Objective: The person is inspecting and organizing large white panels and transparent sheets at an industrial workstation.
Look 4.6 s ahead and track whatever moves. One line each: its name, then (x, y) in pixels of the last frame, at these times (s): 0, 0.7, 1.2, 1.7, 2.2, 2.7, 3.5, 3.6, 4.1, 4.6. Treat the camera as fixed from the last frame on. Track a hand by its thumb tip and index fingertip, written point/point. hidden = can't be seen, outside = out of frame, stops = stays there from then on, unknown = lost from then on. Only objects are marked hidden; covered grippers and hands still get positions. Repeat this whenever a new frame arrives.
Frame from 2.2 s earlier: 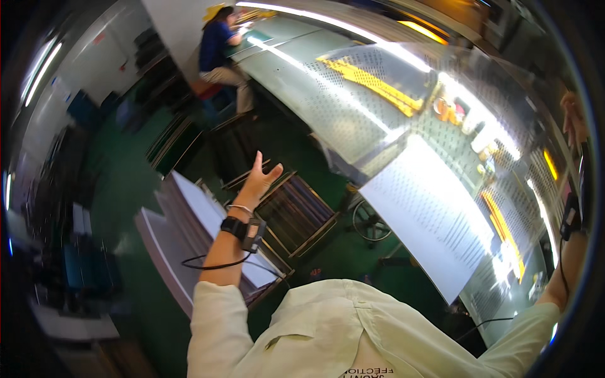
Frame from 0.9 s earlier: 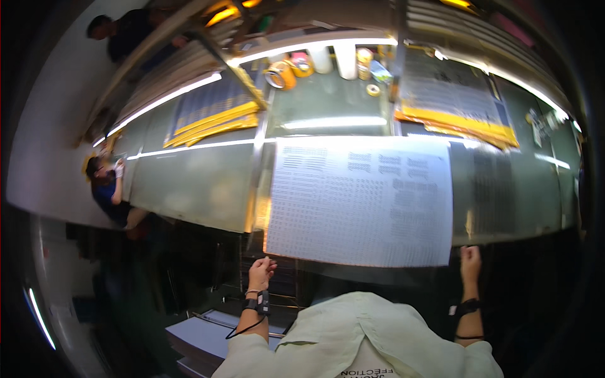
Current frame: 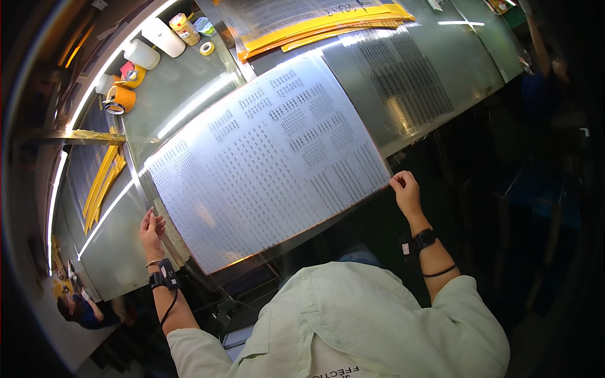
large white panel: (269, 163) (269, 163) (269, 163) (269, 163) (269, 163) (269, 163) (270, 171) (284, 160) (258, 135) hidden
transparent printed sheet: (269, 163) (263, 163) (268, 157) (248, 182) (245, 178) (244, 167) (263, 177) (271, 179) (227, 210) hidden
left hand: (152, 215)/(155, 212) (146, 190)/(149, 186) (135, 198)/(136, 191) (152, 182)/(144, 177) (151, 183)/(146, 167) (152, 173)/(143, 164) (205, 274)/(191, 280) (214, 278)/(216, 280) (189, 288)/(196, 285) (107, 354)/(103, 338)
right hand: (393, 181)/(396, 181) (390, 180)/(393, 182) (391, 174)/(392, 176) (404, 194)/(407, 195) (404, 194)/(406, 194) (317, 68)/(316, 51) (406, 178)/(403, 185) (409, 176)/(402, 178) (469, 239)/(458, 208) (41, 162)/(34, 159)

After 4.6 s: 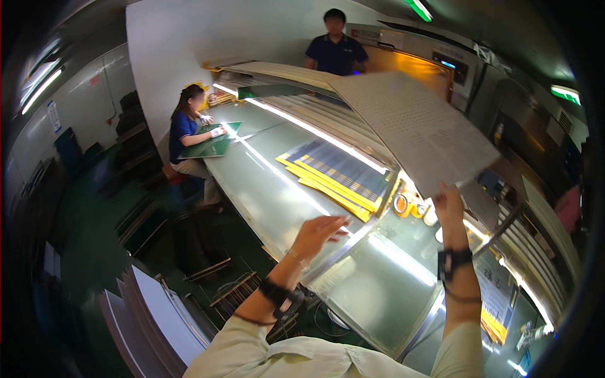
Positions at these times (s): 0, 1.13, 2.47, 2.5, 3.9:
large white panel: hidden (144, 345) (70, 309) (76, 305) (371, 300)
left hand: (333, 220)/(337, 219) (140, 364)/(137, 365) unknown
right hand: (436, 193)/(439, 187) (336, 337)/(332, 335) (143, 353)/(138, 347) (148, 353)/(143, 347) (359, 339)/(346, 340)

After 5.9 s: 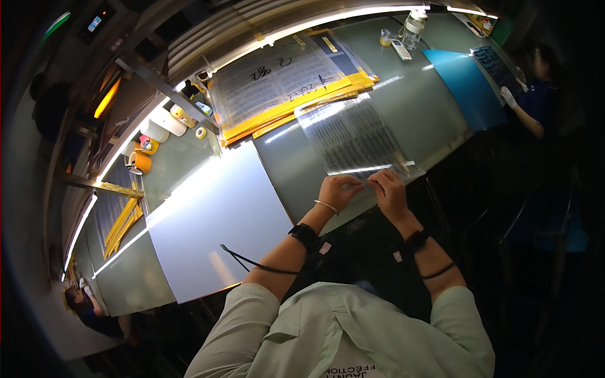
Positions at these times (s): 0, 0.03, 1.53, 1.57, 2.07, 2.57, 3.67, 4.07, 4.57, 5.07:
transparent printed sheet: (352, 140) (354, 141) (403, 214) (402, 215) (402, 222) (369, 217) (272, 175) (236, 142) (289, 153) (319, 211)
left hand: (358, 188)/(356, 185) (360, 188)/(358, 185) (410, 145)/(411, 142) (408, 146)/(408, 144) (378, 158)/(385, 157) (376, 166)/(375, 169) (106, 157)/(121, 145) (97, 197)/(104, 184) (156, 197)/(147, 187) (313, 155)/(309, 150)
right hand: (373, 182)/(375, 181) (374, 181)/(376, 180) (434, 148)/(438, 150) (432, 149)/(435, 150) (399, 156)/(408, 155) (391, 144)/(395, 143) (372, 195)/(363, 195) (339, 161)/(331, 160) (402, 117)/(393, 114) (387, 159)/(386, 143)

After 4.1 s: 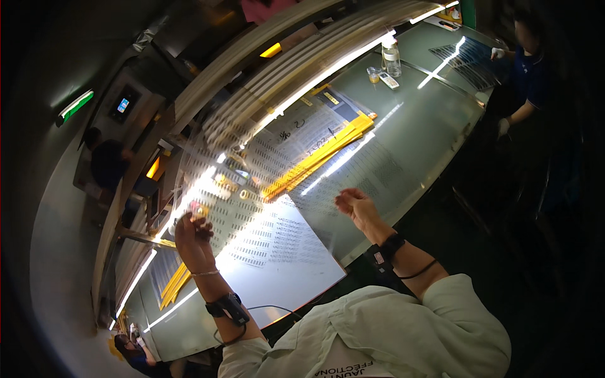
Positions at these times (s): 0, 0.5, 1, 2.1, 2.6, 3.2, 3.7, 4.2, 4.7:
transparent printed sheet: (269, 184) (301, 185) (326, 210) (361, 218) (360, 226) (345, 224) (346, 208) (326, 202) (346, 178)
left hand: (185, 220)/(190, 214) (222, 231)/(215, 225) (314, 184)/(314, 183) (337, 182)/(337, 182) (338, 186)/(343, 183) (351, 205)/(354, 197) (334, 193)/(335, 196) (269, 169)/(271, 173) (276, 176)/(279, 176)
right hand: (349, 190)/(344, 191) (366, 146)/(361, 146) (360, 176)/(358, 166) (351, 183)/(351, 182) (352, 165)/(350, 171) (363, 212)/(367, 213) (413, 178)/(411, 177) (481, 209)/(482, 208) (395, 243)/(397, 242)

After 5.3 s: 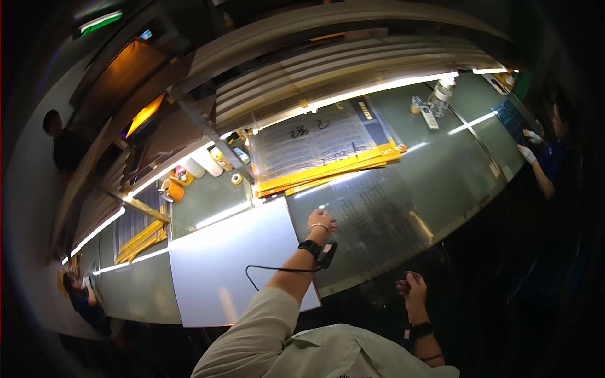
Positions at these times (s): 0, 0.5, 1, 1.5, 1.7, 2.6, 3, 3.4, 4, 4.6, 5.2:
large white panel: hidden hidden (86, 237) (82, 248) (96, 272) (116, 317) (120, 316) (119, 319) (121, 318) (123, 327) (131, 313)
transparent printed sheet: hidden hidden (86, 237) (82, 248) (96, 272) (116, 317) (120, 316) (119, 319) (121, 318) (123, 327) (85, 315)
left hand: (327, 209)/(325, 210) (228, 262)/(221, 260) (177, 329)/(179, 329) (153, 345)/(156, 343) (125, 342)/(129, 331) (145, 335)/(148, 329) (140, 334)/(143, 322) (142, 342)/(144, 337) (143, 339)/(145, 333) (152, 344)/(152, 333) (155, 329)/(161, 330)
right hand: (409, 273)/(408, 273) (413, 236)/(412, 241) (163, 257)/(166, 255) (110, 248)/(112, 245) (132, 265)/(132, 259) (157, 338)/(151, 330) (153, 323)/(153, 321) (154, 333)/(144, 331) (146, 284)/(150, 280) (164, 343)/(159, 335) (85, 293)/(86, 293)

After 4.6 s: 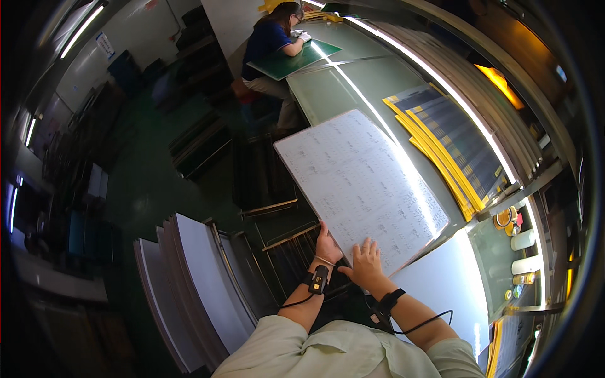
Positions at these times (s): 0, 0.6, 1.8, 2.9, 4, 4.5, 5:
large white panel: (361, 189) (371, 184) (372, 193) (340, 205) (350, 190) (368, 192) (413, 215)
transparent printed sheet: (361, 189) (426, 142) (384, 164) (315, 222) (441, 120) (524, 222) (485, 324)
left hand: (324, 222)/(342, 218) (345, 215)/(340, 219) (327, 197)/(329, 207) (295, 238)/(287, 238) (282, 207)/(285, 211) (301, 218)/(298, 231) (436, 246)/(422, 255)
right hand: (350, 262)/(359, 248) (472, 155)/(467, 151) (407, 214)/(404, 213) (274, 254)/(272, 243) (558, 74)/(546, 80) unknown

